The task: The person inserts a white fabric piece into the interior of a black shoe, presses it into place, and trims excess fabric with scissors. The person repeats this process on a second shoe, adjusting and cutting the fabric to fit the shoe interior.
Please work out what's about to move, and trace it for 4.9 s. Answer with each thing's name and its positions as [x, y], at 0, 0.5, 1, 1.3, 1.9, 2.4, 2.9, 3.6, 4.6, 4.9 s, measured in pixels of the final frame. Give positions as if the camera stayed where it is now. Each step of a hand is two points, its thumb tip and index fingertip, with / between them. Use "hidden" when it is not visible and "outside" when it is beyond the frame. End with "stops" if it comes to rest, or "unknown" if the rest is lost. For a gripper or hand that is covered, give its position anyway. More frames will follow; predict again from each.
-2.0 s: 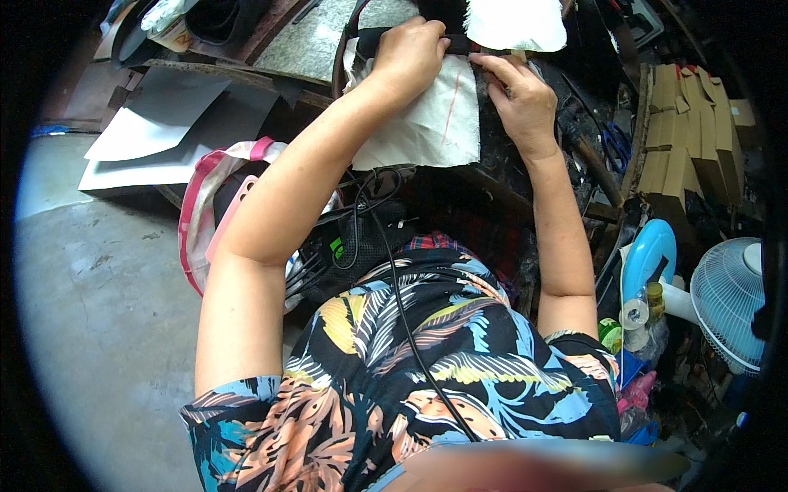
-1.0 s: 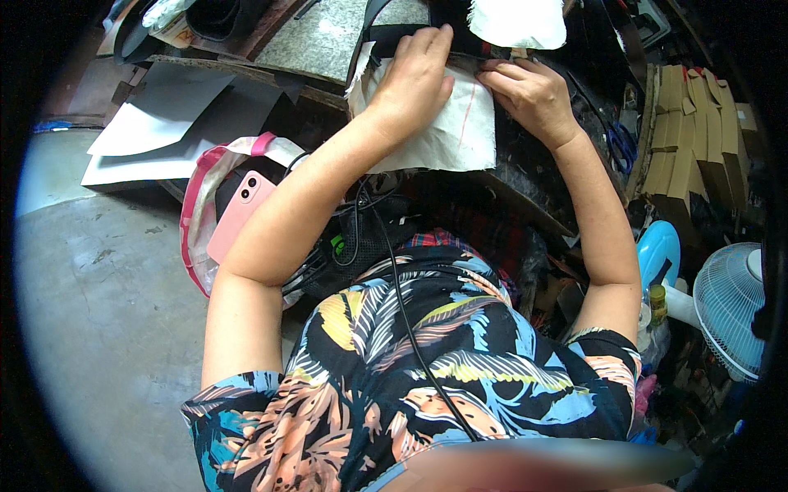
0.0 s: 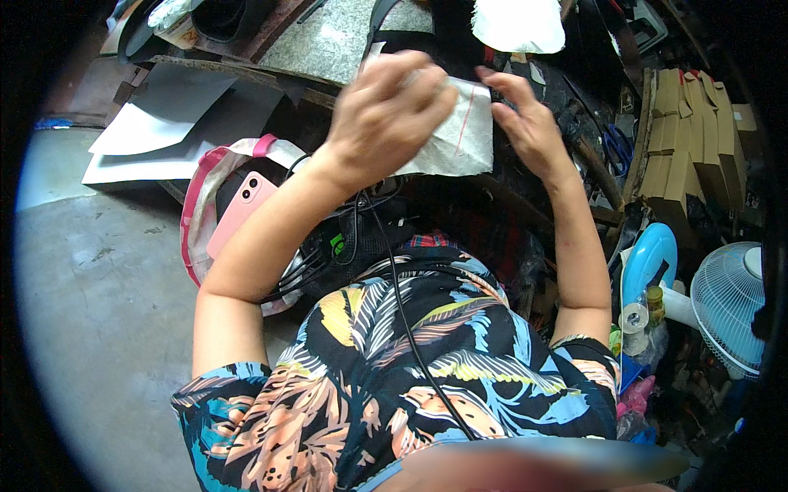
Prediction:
black shoe upper with white fabric lining: [437, 71] [415, 80] [412, 80] [410, 81] [401, 83] [408, 80] [415, 74] [430, 83] [418, 81] [418, 81]
second black shoe upper with white fabric lining: [518, 12] [518, 12] [518, 12] [518, 12] [518, 12] [518, 12] [518, 12] [518, 12] outside outside
wooden-handled hammer: [591, 157] [586, 128] [493, 76] [491, 97] [533, 110] [562, 124] stops
left hand: [431, 107]/[443, 82] [345, 75]/[346, 23] [351, 70]/[356, 17] [346, 69]/[352, 20] [334, 87]/[333, 58] [361, 85]/[341, 57] [430, 133]/[445, 104] [422, 113]/[436, 88] [486, 40]/[518, 11] [494, 1]/outside
right hand: [490, 107]/[491, 80] [592, 156]/[594, 145] [534, 103]/[530, 72] [522, 115]/[518, 89] [568, 147]/[570, 124] [614, 141]/[622, 129] [535, 114]/[521, 86] [465, 94]/[462, 78] [559, 55]/[559, 36] [573, 31]/[567, 20]

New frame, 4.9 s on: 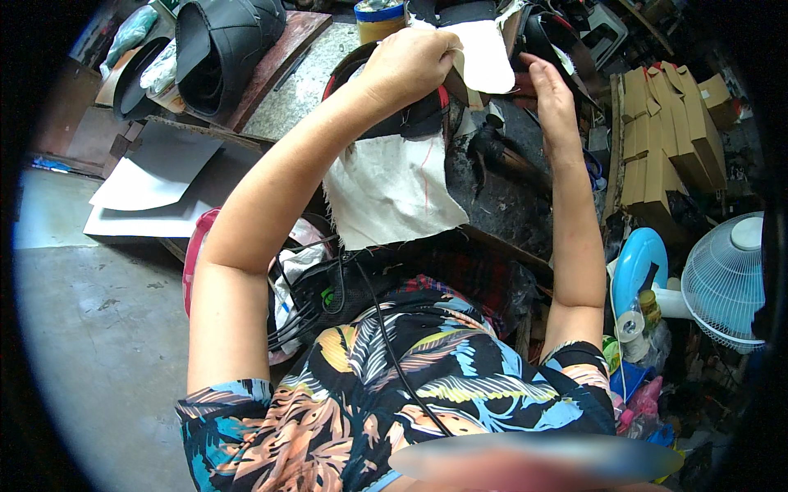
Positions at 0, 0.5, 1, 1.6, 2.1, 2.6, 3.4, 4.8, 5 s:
black shoe upper with white fabric lining: [392, 138] [392, 138] [392, 138] [392, 138] [392, 138] [392, 138] [392, 138] [405, 152] [404, 153]
second black shoe upper with white fabric lining: [470, 27] [551, 23] [550, 80] stops
small jar of yellow glue: [382, 27] [388, 32] [392, 35] [391, 36] [392, 33] [394, 32] [399, 38] hidden hidden
blue jar lid: [379, 9] hidden hidden [395, 9] [391, 13] outside [396, 25] hidden hidden
left hand: [448, 53]/[453, 46] [403, 23]/[417, 3] outside [405, 22]/[396, 5] [394, 25]/[387, 9] outside [391, 14]/outside [423, 131]/[424, 128] [423, 135]/[426, 131]
right hand: [523, 66]/[518, 55] [591, 72]/[596, 52] [594, 133]/[610, 104] [423, 29]/[407, 20] [396, 41]/[399, 19] [402, 42]/[399, 15] [456, 31]/[431, 21] [462, 154]/[445, 135] [462, 153]/[446, 133]

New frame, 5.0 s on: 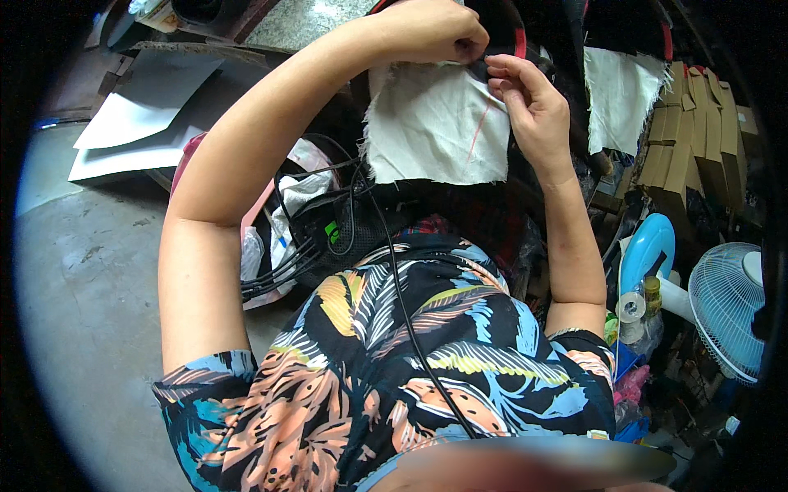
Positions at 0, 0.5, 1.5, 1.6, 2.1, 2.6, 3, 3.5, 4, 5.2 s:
black shoe upper with white fabric lining: [441, 69] [442, 59] [440, 67] [440, 68] [454, 33] [456, 26] [459, 24] [456, 23] [453, 24] [483, 27]
left hand: [460, 55]/[464, 52] [467, 47]/[468, 46] [457, 53]/[457, 50] [453, 53]/[453, 50] [393, 11]/[406, 3] [409, 50]/[406, 36] [399, 36]/[398, 27] [404, 43]/[410, 26] [397, 78]/[416, 60] [402, 7]/[396, 3]
right hand: [503, 83]/[490, 58] [492, 88]/[480, 61] [504, 97]/[486, 81] [520, 95]/[509, 78] [526, 28]/outside [453, 89]/[433, 73] [440, 80]/[441, 57] [409, 89]/[405, 73] [469, 62]/[464, 36] [565, 141]/[561, 122]

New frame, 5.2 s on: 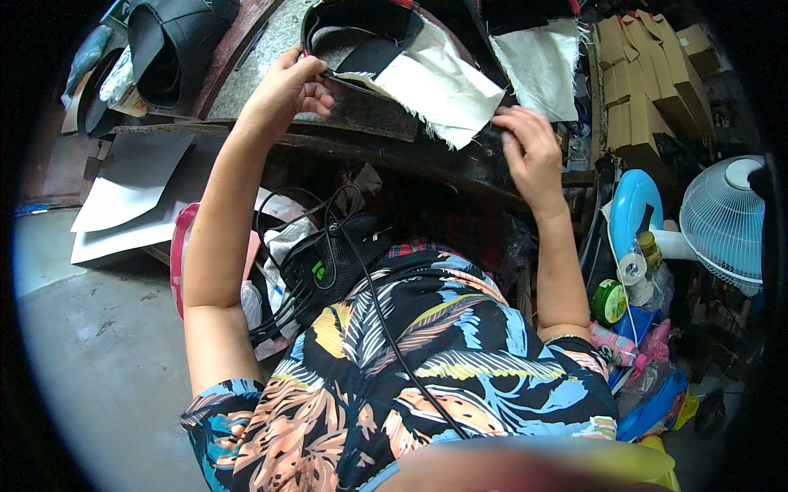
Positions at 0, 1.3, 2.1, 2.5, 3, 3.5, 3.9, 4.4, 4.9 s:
black shoe upper with white fabric lining: [404, 55] [402, 81] [402, 84] [388, 74] [386, 73] [383, 81] [388, 80] [390, 72] [409, 68]
wooden-handled hammer: [502, 138] [433, 65] [432, 79] [542, 111] [529, 155] [529, 155] [529, 155] hidden hidden
left hand: [327, 60]/[324, 57] [319, 93]/[305, 73] [319, 93]/[305, 68] [303, 75]/[313, 33] [348, 106]/[366, 83] [347, 112]/[372, 92] [353, 127]/[381, 101] [351, 128]/[375, 117] [402, 86]/[406, 61]
right hand: [507, 135]/[498, 119] [452, 108]/[447, 73] [443, 124]/[440, 81] [544, 140]/[548, 114] [411, 161]/[387, 148] [412, 92]/[395, 81] [411, 91]/[398, 82] [426, 91]/[422, 72] [443, 71]/[434, 66]

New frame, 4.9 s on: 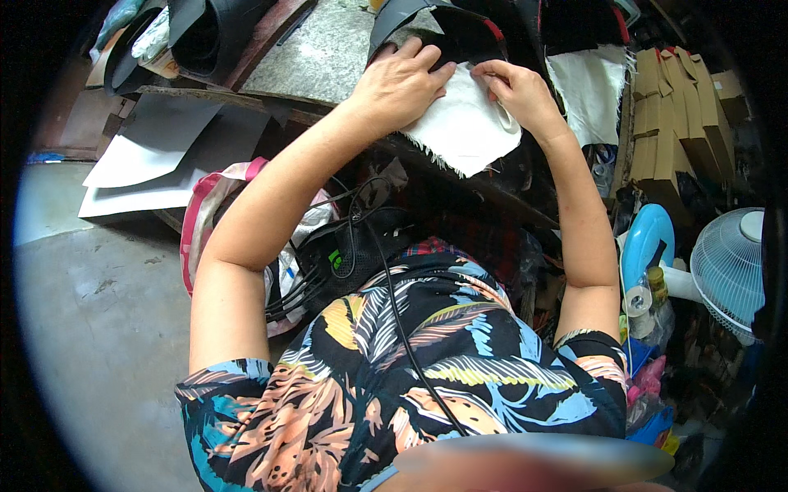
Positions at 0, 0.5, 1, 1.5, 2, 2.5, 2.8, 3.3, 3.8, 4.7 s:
black shoe upper with white fabric lining: [453, 71] [452, 73] [457, 74] [404, 64] [417, 71] [429, 71] [427, 72] [425, 72] [427, 70] [412, 79]
wooden-handled hammer: hidden hidden hidden hidden hidden hidden hidden hidden [517, 102] [476, 87]
left hand: [444, 87]/[451, 64] [451, 105]/[468, 87] [450, 106]/[458, 29] [429, 70]/[420, 11] [434, 86]/[441, 23] [452, 84]/[449, 19] [450, 86]/[445, 22] [445, 91]/[449, 60] [399, 51]/[387, 12] [355, 42]/outside
right hand: [485, 79]/[476, 73] [494, 97]/[488, 73] [518, 84]/[519, 67] [449, 52]/[441, 53] [467, 82]/[478, 92] [482, 70]/[487, 49] [461, 64]/[459, 55] [476, 75]/[461, 63] [522, 121]/[518, 97] [488, 101]/[483, 74]

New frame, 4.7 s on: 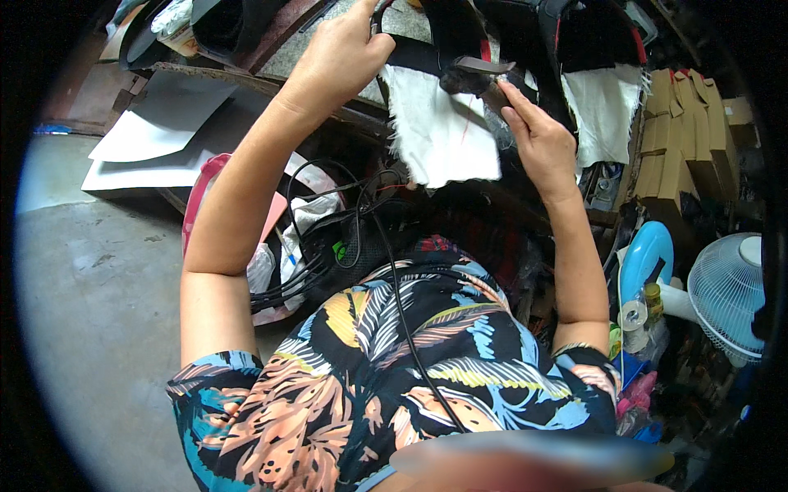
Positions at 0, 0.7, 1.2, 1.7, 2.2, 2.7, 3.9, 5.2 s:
black shoe upper with white fabric lining: [431, 76] [429, 84] [418, 78] [411, 71] [426, 74] [424, 84] [432, 109] [399, 112]
second black shoe upper with white fabric lining: [598, 66] [598, 66] [598, 66] [598, 66] [598, 66] [598, 66] [598, 66] [560, 69]
wooden-handled hammer: [492, 91] [519, 73] [502, 104] [536, 157] stops
left hand: [378, 35]/outside [373, 23]/outside [355, 38]/[356, 11] [357, 53]/[339, 27] [375, 82]/[361, 5] [358, 119]/[384, 102] [392, 67]/[395, 63] [361, 73]/[368, 58]
right hand: [502, 105]/[499, 79] [528, 101]/[529, 72] [519, 127]/[520, 101] [566, 177]/[567, 167] [551, 149]/[528, 109] [498, 112]/[479, 99] [508, 60]/[498, 57] [622, 153]/[626, 143]

